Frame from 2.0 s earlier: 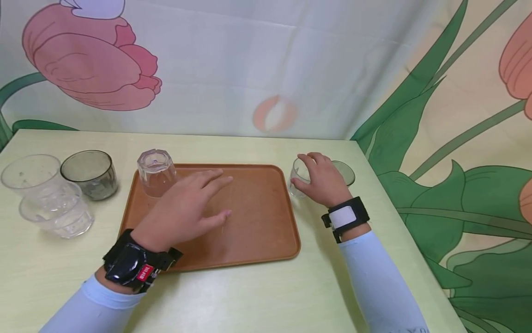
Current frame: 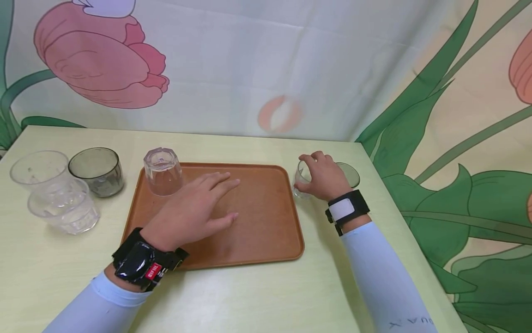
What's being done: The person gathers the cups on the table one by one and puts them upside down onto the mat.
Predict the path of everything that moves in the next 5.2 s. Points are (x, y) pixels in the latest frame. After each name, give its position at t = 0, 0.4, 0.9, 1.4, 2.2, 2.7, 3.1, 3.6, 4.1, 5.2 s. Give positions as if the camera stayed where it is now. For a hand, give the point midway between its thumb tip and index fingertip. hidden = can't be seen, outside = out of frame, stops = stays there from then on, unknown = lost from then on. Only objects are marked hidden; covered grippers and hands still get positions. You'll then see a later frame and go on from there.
small clear faceted glass: (303, 179) (304, 179) (305, 179) (306, 179) (302, 179) (299, 179) (293, 179) (288, 179) (280, 178) (266, 178)
right hand: (289, 171) (290, 171) (292, 172) (293, 173) (289, 173) (286, 172) (281, 172) (277, 172) (270, 172) (260, 172)

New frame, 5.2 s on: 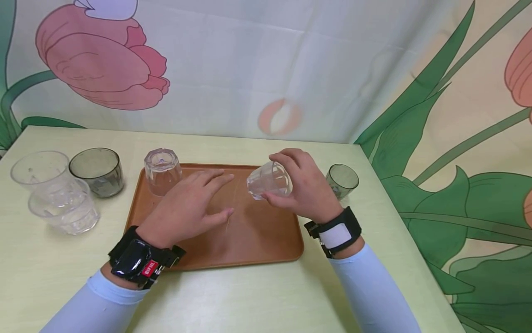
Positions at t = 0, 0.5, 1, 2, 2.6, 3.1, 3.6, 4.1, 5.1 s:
small clear faceted glass: (269, 181) (264, 183) (257, 184) (249, 187) (246, 188) stops
right hand: (262, 175) (259, 176) (253, 177) (249, 178) (249, 180) (252, 182) (255, 184) (252, 189) (251, 189)

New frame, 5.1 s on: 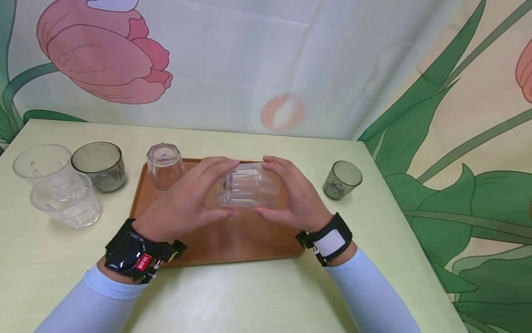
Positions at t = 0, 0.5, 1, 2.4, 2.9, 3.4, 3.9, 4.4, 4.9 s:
small clear faceted glass: (248, 186) (245, 186) (239, 187) (230, 191) stops
right hand: (254, 186) (253, 186) (250, 186) (242, 189) (250, 188) (267, 189) (278, 193) (282, 201) (281, 202)

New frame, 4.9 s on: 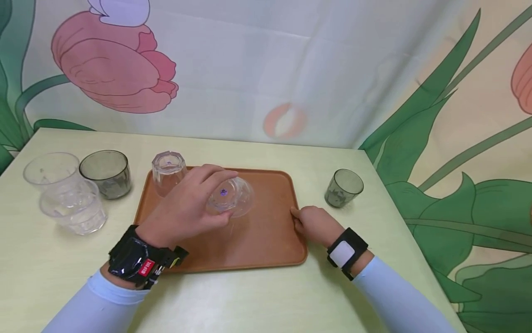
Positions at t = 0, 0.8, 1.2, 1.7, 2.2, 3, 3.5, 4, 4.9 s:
small clear faceted glass: (230, 196) (228, 194) (226, 189) (224, 187) (217, 182) (212, 179) (212, 179) stops
left hand: (232, 191) (230, 188) (229, 184) (226, 180) (220, 175) (219, 173) stops

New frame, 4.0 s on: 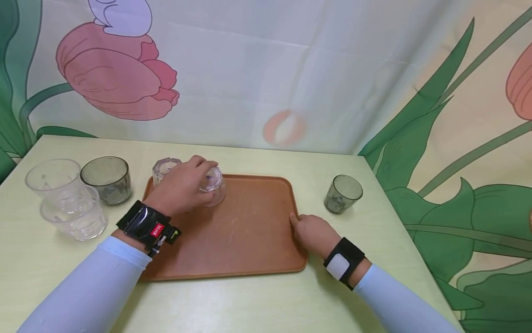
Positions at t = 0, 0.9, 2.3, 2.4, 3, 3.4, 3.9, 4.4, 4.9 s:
right hand: (284, 214) (284, 214) (285, 215) (285, 215) (269, 189) (261, 182) stops

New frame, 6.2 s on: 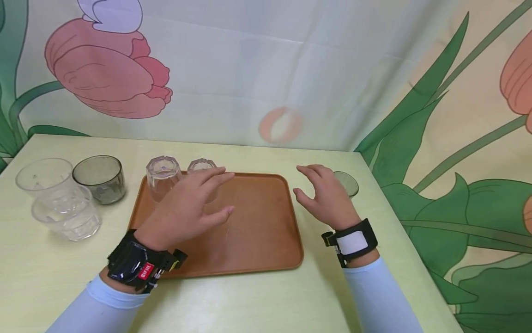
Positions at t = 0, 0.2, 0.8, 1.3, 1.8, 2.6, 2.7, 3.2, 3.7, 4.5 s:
small smoky green glass: (342, 188) (342, 188) (342, 188) (342, 188) (337, 190) (336, 190) (336, 190) (336, 190) (336, 190) (331, 186)
right hand: (288, 178) (294, 178) (305, 179) (312, 177) (315, 176) (314, 177) (314, 178) (314, 178) (314, 178) (310, 175)

